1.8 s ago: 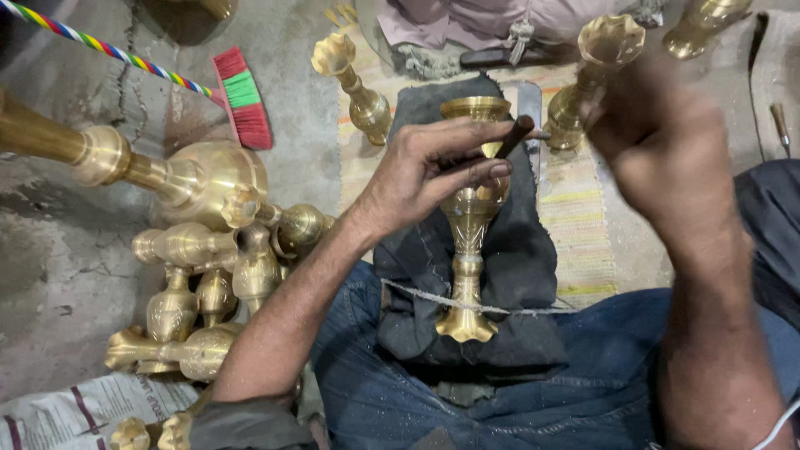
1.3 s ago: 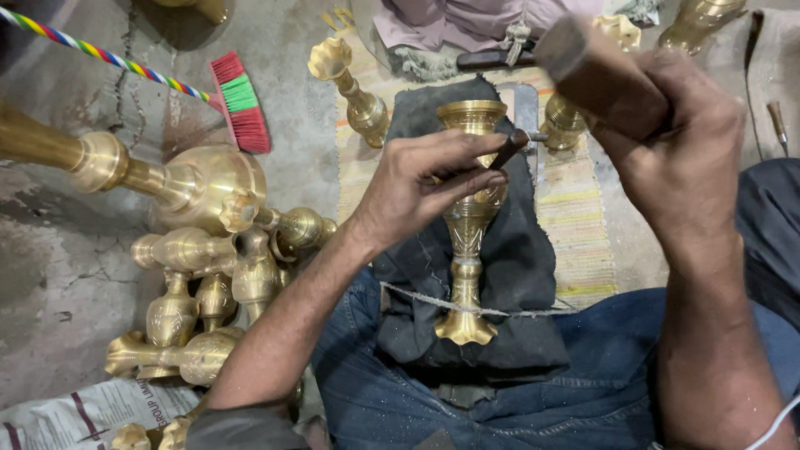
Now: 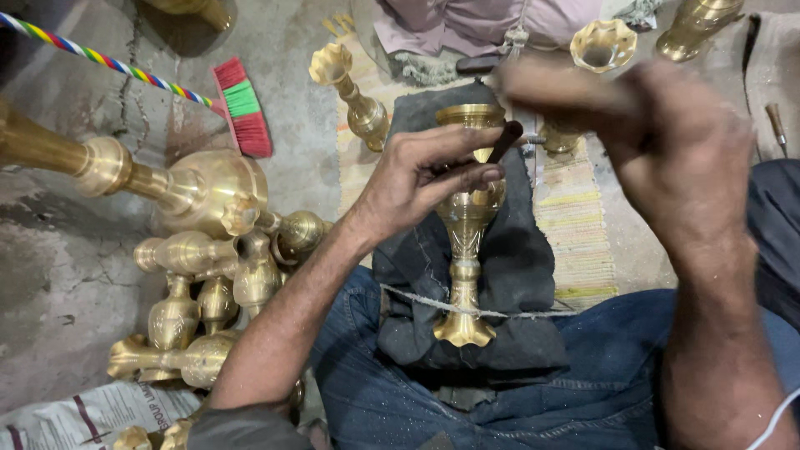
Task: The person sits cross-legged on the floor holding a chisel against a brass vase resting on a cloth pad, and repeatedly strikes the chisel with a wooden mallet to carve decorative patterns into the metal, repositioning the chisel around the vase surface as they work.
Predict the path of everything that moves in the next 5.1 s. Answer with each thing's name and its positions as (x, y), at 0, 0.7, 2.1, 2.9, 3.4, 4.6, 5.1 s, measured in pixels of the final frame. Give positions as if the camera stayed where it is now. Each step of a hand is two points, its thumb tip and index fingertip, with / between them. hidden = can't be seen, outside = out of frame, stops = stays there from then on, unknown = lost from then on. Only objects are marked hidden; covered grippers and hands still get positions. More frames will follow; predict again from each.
metal chisel: (501, 146) (497, 140) (412, 157) (509, 129) (510, 133) (472, 141) (465, 173)
wooden mallet: (581, 95) (599, 74) (510, 126) (558, 8) (581, 59) (538, 71) (515, 100)
left hand: (487, 178)/(499, 135) (487, 171)/(495, 132) (427, 165)/(418, 132) (513, 156)/(503, 111) (513, 165)/(502, 127) (487, 157)/(466, 119) (486, 179)/(464, 172)
right hand: (594, 120)/(620, 97) (594, 110)/(616, 96) (499, 206)/(507, 102) (561, 61)/(586, 30) (582, 114)/(584, 55) (604, 63)/(597, 0) (579, 88)/(568, 33)

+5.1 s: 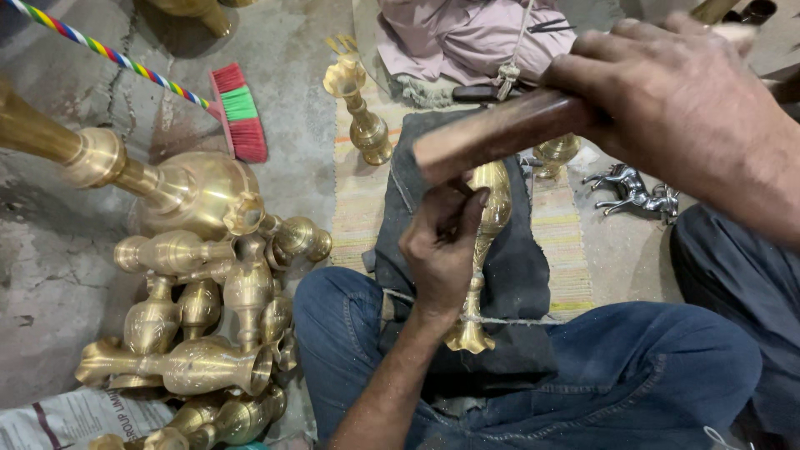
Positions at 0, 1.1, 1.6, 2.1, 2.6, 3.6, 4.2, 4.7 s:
wooden mallet: (512, 127) (517, 125) (519, 123) (519, 125) (526, 144) (525, 149) (527, 124) (538, 111)
left hand: (482, 197)/(462, 189) (479, 198)/(459, 178) (480, 198)/(459, 172) (482, 198)/(466, 183) (484, 201)/(467, 181) (486, 200)/(469, 178) stops
right hand: (569, 122)/(562, 74) (588, 131)/(590, 83) (590, 122)/(599, 81) (603, 130)/(597, 87) (599, 132)/(600, 93) (600, 144)/(600, 111) (584, 148)/(601, 102) (591, 152)/(587, 96)

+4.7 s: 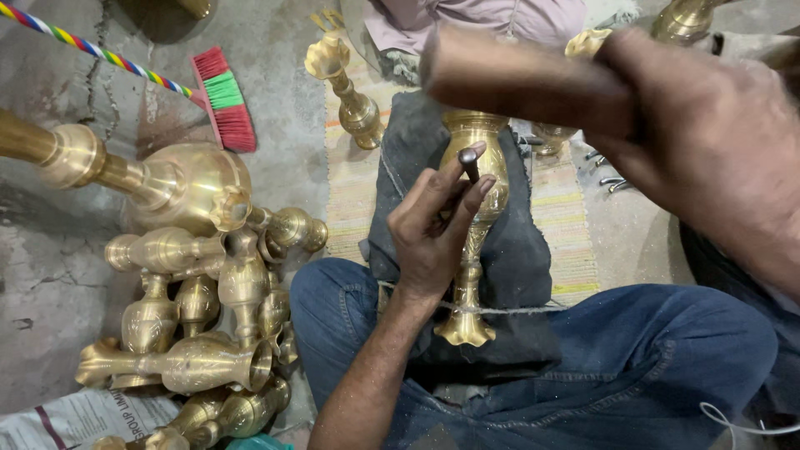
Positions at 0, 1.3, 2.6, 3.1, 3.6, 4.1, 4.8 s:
metal chisel: (471, 167) (478, 172) (482, 176) (488, 191) (488, 190) (413, 158) (482, 141)
wooden mallet: (538, 82) (569, 77) (546, 91) (524, 140) (578, 136) (505, 77) (506, 80)
left hand: (484, 186)/(470, 162) (491, 196)/(477, 164) (489, 200)/(481, 172) (494, 205)/(479, 185) (491, 208)/(485, 175) (421, 162)/(415, 136) (485, 171)/(475, 130)
right hand: (596, 125)/(591, 62) (609, 140)/(614, 92) (582, 146)/(587, 93) (604, 134)/(602, 84) (601, 156)/(620, 100) (482, 136)/(495, 116) (530, 128)/(534, 80)

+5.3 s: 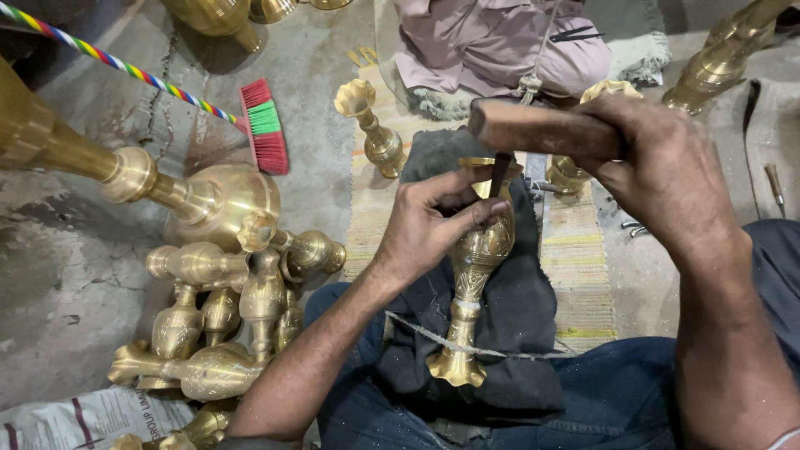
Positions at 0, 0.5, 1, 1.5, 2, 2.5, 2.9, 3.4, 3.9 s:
wooden mallet: (550, 131) (591, 105) (549, 140) (572, 105) (552, 141) (588, 94) (546, 138) stops
right hand: (580, 152)/(588, 115) (582, 152)/(590, 129) (574, 167)/(583, 132) (578, 140)/(597, 114) (582, 170)/(591, 127) (585, 159)/(589, 143) (586, 162)/(588, 130) (585, 147)/(575, 134) (579, 166)/(583, 120)

